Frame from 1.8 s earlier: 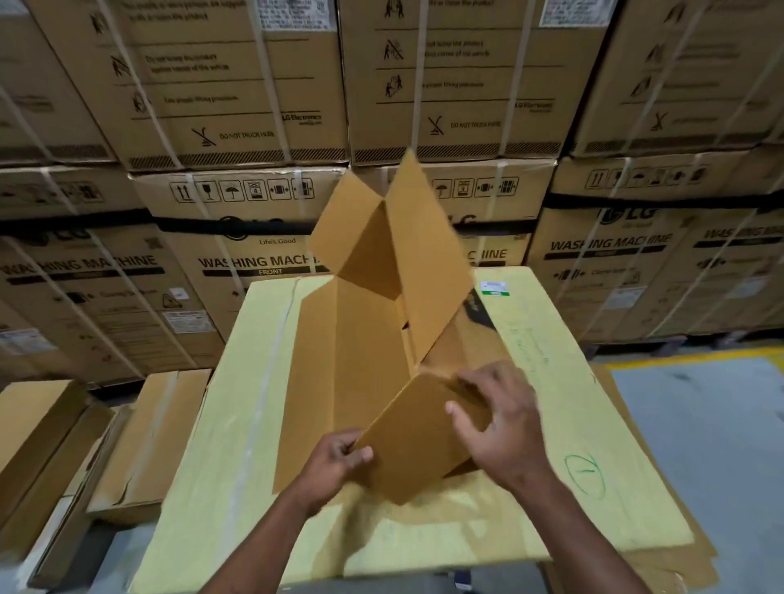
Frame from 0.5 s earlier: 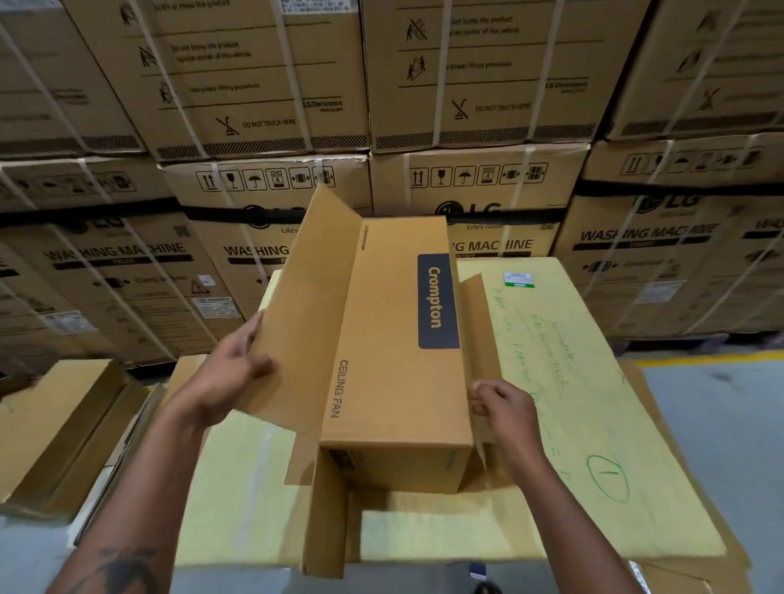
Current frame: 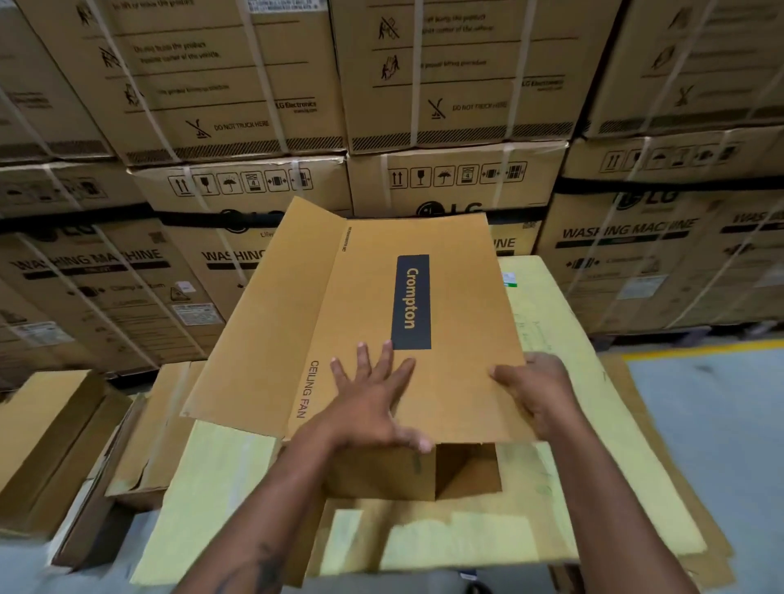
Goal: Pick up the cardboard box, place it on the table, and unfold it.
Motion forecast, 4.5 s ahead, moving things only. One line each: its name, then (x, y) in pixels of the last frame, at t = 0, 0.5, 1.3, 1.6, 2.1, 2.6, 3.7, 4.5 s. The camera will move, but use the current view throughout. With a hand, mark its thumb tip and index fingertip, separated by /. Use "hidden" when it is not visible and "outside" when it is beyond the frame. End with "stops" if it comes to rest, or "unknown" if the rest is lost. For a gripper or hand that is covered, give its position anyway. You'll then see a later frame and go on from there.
brown Crompton ceiling fan cardboard box: (380, 343) (371, 349) (370, 351) (386, 338) (406, 372) (395, 392) (393, 407) (593, 367)
left hand: (434, 444)/(414, 355) (447, 410)/(439, 356) (438, 386)/(427, 347) (451, 370)/(437, 329) (464, 402)/(440, 367) (438, 424)/(437, 396) (326, 404)/(289, 406) (519, 359)/(511, 360)
right hand: (487, 371)/(497, 363) (458, 328)/(441, 333) (435, 507)/(432, 498) (466, 418)/(454, 407) (487, 416)/(479, 398) (495, 439)/(497, 408) (464, 399)/(487, 391) (696, 365)/(706, 361)

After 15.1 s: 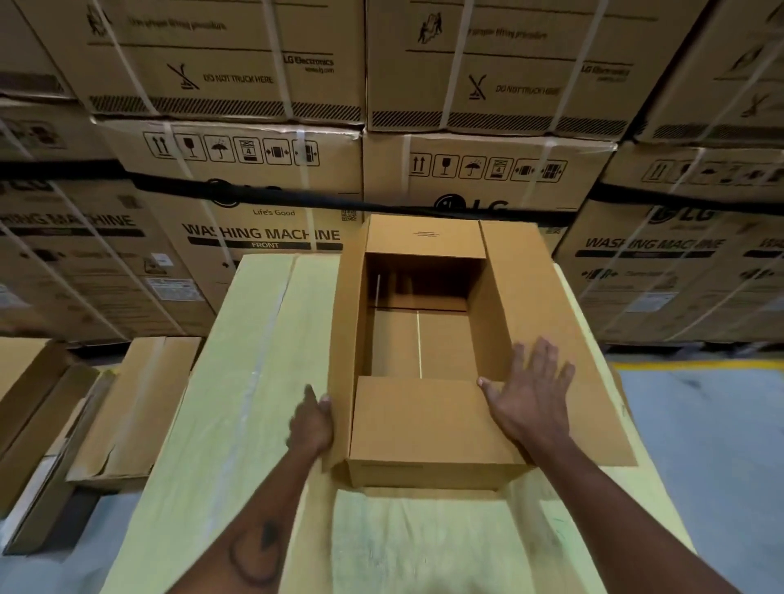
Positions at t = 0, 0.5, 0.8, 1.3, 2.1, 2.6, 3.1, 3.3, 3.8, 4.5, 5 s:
brown Crompton ceiling fan cardboard box: (426, 349) (418, 347) (424, 355) (443, 371) (435, 367) (427, 381) (439, 369) (446, 363) (478, 377) (439, 369) (418, 392)
left hand: (327, 399)/(310, 391) (368, 348)/(371, 333) (359, 349)/(370, 333) (336, 374)/(368, 372) (390, 436)/(368, 409) (427, 488)/(405, 438) (526, 416)/(500, 396) (541, 394)/(513, 370) (445, 472)/(446, 401) (423, 490)/(413, 470) (385, 530)/(395, 515)
right hand: (483, 374)/(522, 346) (417, 373)/(431, 375) (458, 482)/(458, 472) (429, 484)/(442, 455) (526, 420)/(507, 410) (475, 420)/(457, 415) (516, 384)/(503, 392) (505, 446)/(509, 385) (522, 496)/(525, 487) (542, 486)/(546, 451) (365, 500)/(394, 441)

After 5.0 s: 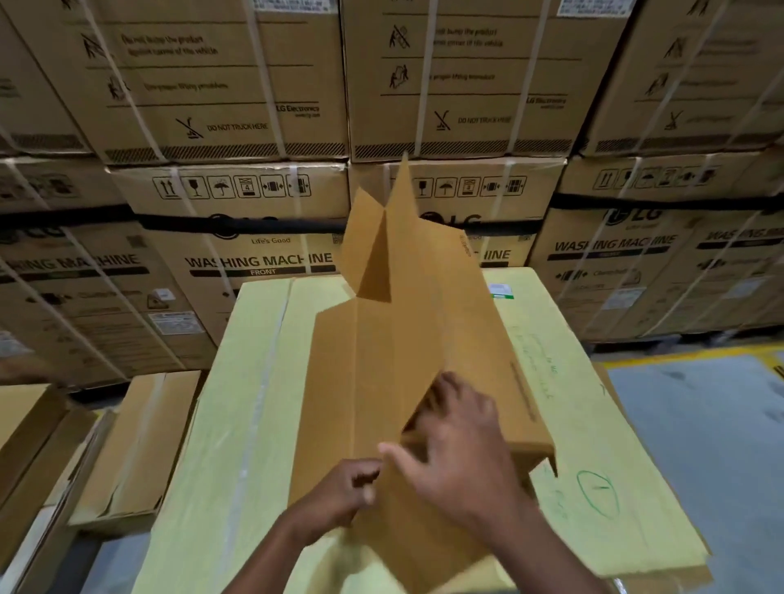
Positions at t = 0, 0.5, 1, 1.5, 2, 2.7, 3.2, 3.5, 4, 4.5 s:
brown Crompton ceiling fan cardboard box: (416, 361) (387, 360) (394, 366) (407, 363) (419, 373) (414, 387) (431, 376) (425, 369) (408, 422) (398, 412)
left hand: (399, 481)/(407, 477) (304, 311)/(334, 319) (428, 454)/(413, 375) (481, 469)/(407, 376) (514, 468)/(463, 371) (529, 428)/(456, 404) (487, 395)/(466, 353) (501, 377)/(457, 336) (426, 479)/(423, 439) (407, 444)/(394, 405)
right hand: (381, 439)/(400, 402) (368, 411)/(370, 377) (504, 381)/(516, 378) (513, 391)/(531, 388) (521, 377)/(539, 361) (502, 387)/(477, 398) (530, 529)/(534, 517) (524, 446)/(522, 427) (509, 470)/(525, 433) (419, 432)/(438, 405)

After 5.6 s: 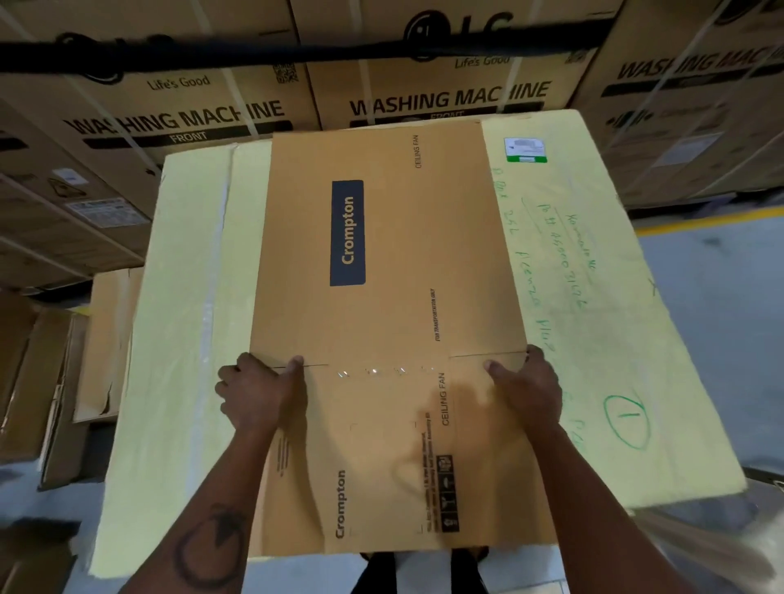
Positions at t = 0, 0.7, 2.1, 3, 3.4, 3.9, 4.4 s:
brown Crompton ceiling fan cardboard box: (392, 343) (444, 365) (756, 296) (686, 373) (686, 373) (686, 373) hidden
left hand: (302, 360)/(252, 369) (339, 394)/(332, 402) (735, 288)/(729, 290) outside outside outside/(404, 561) outside
right hand: (484, 360)/(524, 349) (588, 390)/(611, 355) outside outside outside outside/(728, 458) (246, 440)/(244, 350)

